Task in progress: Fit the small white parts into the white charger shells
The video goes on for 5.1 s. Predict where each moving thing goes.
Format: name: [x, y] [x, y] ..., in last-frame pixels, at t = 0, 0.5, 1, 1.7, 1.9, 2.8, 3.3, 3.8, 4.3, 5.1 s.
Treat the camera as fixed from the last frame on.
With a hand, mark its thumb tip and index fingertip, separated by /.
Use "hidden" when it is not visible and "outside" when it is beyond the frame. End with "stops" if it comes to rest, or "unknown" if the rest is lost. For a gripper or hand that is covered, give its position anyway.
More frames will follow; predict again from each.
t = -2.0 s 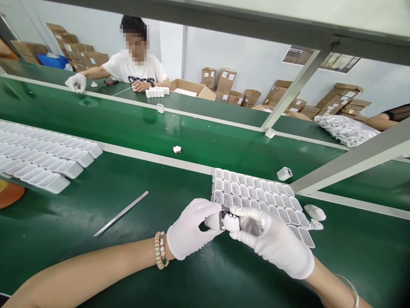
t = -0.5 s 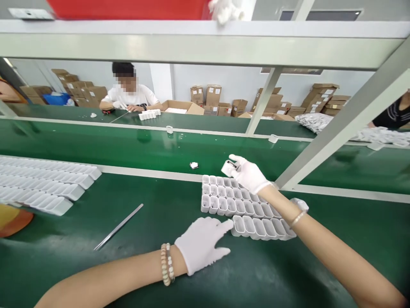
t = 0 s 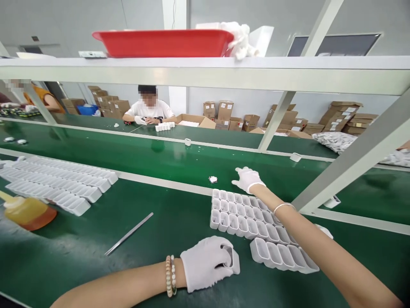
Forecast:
white charger shell: [293, 194] [398, 211] stops
white charger shell: [233, 261] [224, 254] [219, 239] [219, 239] [219, 241] [217, 240] [216, 241] [228, 253] [229, 257] [229, 258]
small white part with circuit board: [213, 179] [219, 201] [226, 228] [229, 236] [229, 238] [222, 234] [222, 237] [234, 249] [236, 254] [235, 254]
left hand: [233, 274]/[224, 277] [227, 270]/[227, 256] [222, 250]/[223, 229] [222, 250]/[225, 230] [222, 252]/[226, 231] [223, 252]/[223, 231] [221, 253]/[222, 232] [229, 270]/[227, 228] [229, 279]/[229, 231] [229, 277]/[229, 233]

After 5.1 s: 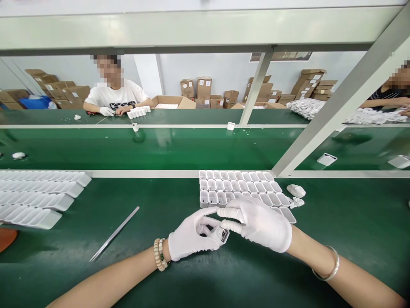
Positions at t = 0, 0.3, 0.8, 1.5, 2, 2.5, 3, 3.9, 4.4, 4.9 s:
left hand: [222, 250]/[219, 210] [221, 250]/[218, 209] [222, 250]/[218, 209] [221, 254]/[220, 212] [223, 255]/[218, 210] [232, 252]/[228, 216] [227, 244]/[229, 231] [229, 249]/[232, 238] [231, 252]/[233, 241] [230, 251]/[233, 238]
right hand: [217, 218]/[226, 228] [217, 218]/[225, 229] [221, 220]/[220, 219] [229, 225]/[211, 222] [216, 241]/[207, 227] [215, 245]/[201, 220] [216, 236]/[206, 212] [218, 242]/[204, 221] [219, 241]/[206, 220] [221, 241]/[206, 220]

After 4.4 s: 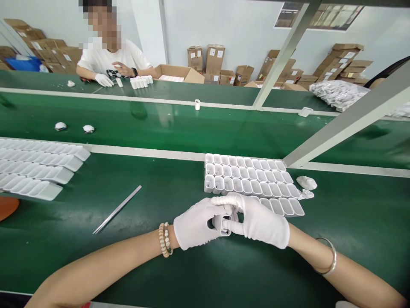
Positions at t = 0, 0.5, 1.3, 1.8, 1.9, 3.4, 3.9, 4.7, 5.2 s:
white charger shell: [223, 225] [224, 225] [224, 226] [223, 221] [225, 216] hidden [245, 142] stops
white charger shell: hidden hidden hidden [254, 205] hidden hidden hidden [226, 209] [217, 202]
small white part with circuit board: [226, 225] [226, 224] [226, 225] [225, 220] [229, 216] hidden hidden hidden hidden
small white part with circuit board: [88, 128] [88, 128] [88, 128] [88, 128] [88, 128] [88, 128] [78, 139] [231, 189] [234, 200]
left hand: [233, 236]/[236, 227] [233, 236]/[237, 224] [230, 234]/[235, 222] [226, 231]/[230, 211] [226, 230]/[227, 207] unknown
right hand: [222, 226]/[210, 205] [224, 226]/[210, 204] [222, 226]/[209, 205] [222, 238]/[207, 204] [224, 229]/[209, 198] [200, 135]/[201, 130] [158, 139]/[159, 135] [238, 203]/[233, 176] [231, 212]/[225, 196]

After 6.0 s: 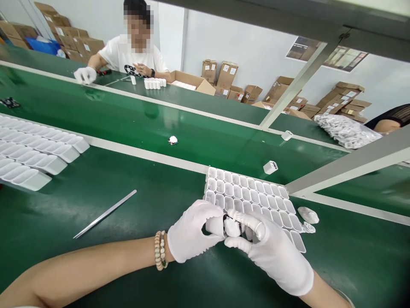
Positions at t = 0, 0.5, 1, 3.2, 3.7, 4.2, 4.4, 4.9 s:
white charger shell: [215, 225] [215, 221] [221, 232] hidden hidden [317, 182] stops
white charger shell: hidden hidden hidden [233, 255] [232, 243] [224, 230] [222, 229] [220, 228]
small white part with circuit board: [231, 227] [224, 221] [227, 233] hidden hidden hidden hidden hidden
small white part with circuit board: [173, 139] [173, 139] [173, 139] [173, 139] [235, 163] [260, 239] [256, 236] [247, 236]
left hand: [221, 233]/[225, 227] [222, 233]/[221, 212] [225, 242]/[227, 226] [238, 274]/[227, 271] [240, 275]/[239, 241] [232, 246]/[230, 222] [226, 238]/[226, 218] [226, 238]/[226, 219]
right hand: [223, 239]/[227, 232] [224, 243]/[226, 214] [215, 252]/[223, 242] [235, 159]/[235, 152] [238, 162]/[239, 157] [247, 232]/[244, 209] [243, 239]/[237, 216] [238, 244]/[231, 225]

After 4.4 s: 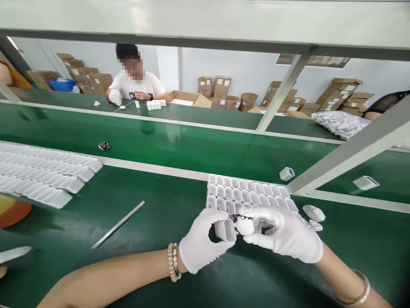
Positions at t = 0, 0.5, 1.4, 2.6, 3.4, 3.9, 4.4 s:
white charger shell: [225, 230] [223, 228] [219, 226] [243, 253] [242, 240] [275, 198] [243, 169]
white charger shell: [275, 236] [275, 236] [275, 236] [275, 236] [275, 236] [275, 236] [255, 260]
small white part with circuit board: [243, 225] [239, 230] [229, 224] [235, 245] [231, 237] hidden hidden
left hand: [230, 240]/[228, 220] [230, 240]/[227, 220] [231, 239]/[224, 218] [232, 259]/[231, 237] [227, 250]/[225, 222] [251, 255]/[256, 230] [261, 271]/[254, 273]
right hand: [245, 238]/[238, 218] [240, 244]/[234, 227] [225, 238]/[234, 243] [223, 275]/[208, 237] [223, 251]/[210, 221] [257, 197]/[255, 195] [239, 168]/[240, 164]

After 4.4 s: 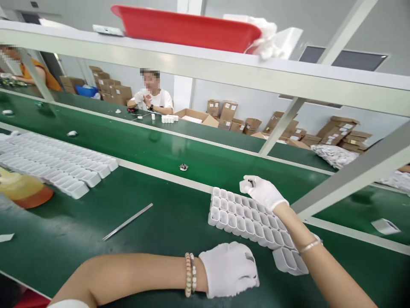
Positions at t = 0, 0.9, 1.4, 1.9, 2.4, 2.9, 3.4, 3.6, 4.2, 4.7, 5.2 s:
white charger shell: [245, 186] [250, 185] [254, 184] stops
white charger shell: [252, 275] [237, 261] [227, 245] [226, 244] [225, 245] [223, 243] [233, 256] [235, 266] [231, 252] [282, 216] [293, 210]
white charger shell: [284, 260] [284, 260] [284, 260] [284, 260] [284, 260] [284, 260] [284, 260] [284, 260] [284, 260] [284, 260] [296, 268]
small white part with circuit board: [184, 167] [198, 167] [244, 234] [242, 238] [239, 239] [233, 235] [237, 249] [240, 260] [239, 247] [328, 220] [329, 215]
left hand: [258, 287]/[251, 289] [243, 290]/[247, 275] [232, 257]/[235, 236] [232, 258]/[235, 234] [234, 261]/[233, 238] [233, 259]/[232, 235] [239, 272]/[232, 260] [245, 284]/[230, 277] [239, 269]/[237, 251] [241, 280]/[254, 262] [281, 270]/[285, 269]
right hand: [242, 184]/[243, 182] [201, 173]/[200, 169] [252, 258]/[246, 231] [246, 260]/[239, 236] [246, 260]/[237, 238] [233, 261]/[228, 224] [234, 267]/[236, 218] [226, 274]/[222, 224] [227, 270]/[221, 226] [273, 221]/[274, 204] [284, 213]/[288, 197]

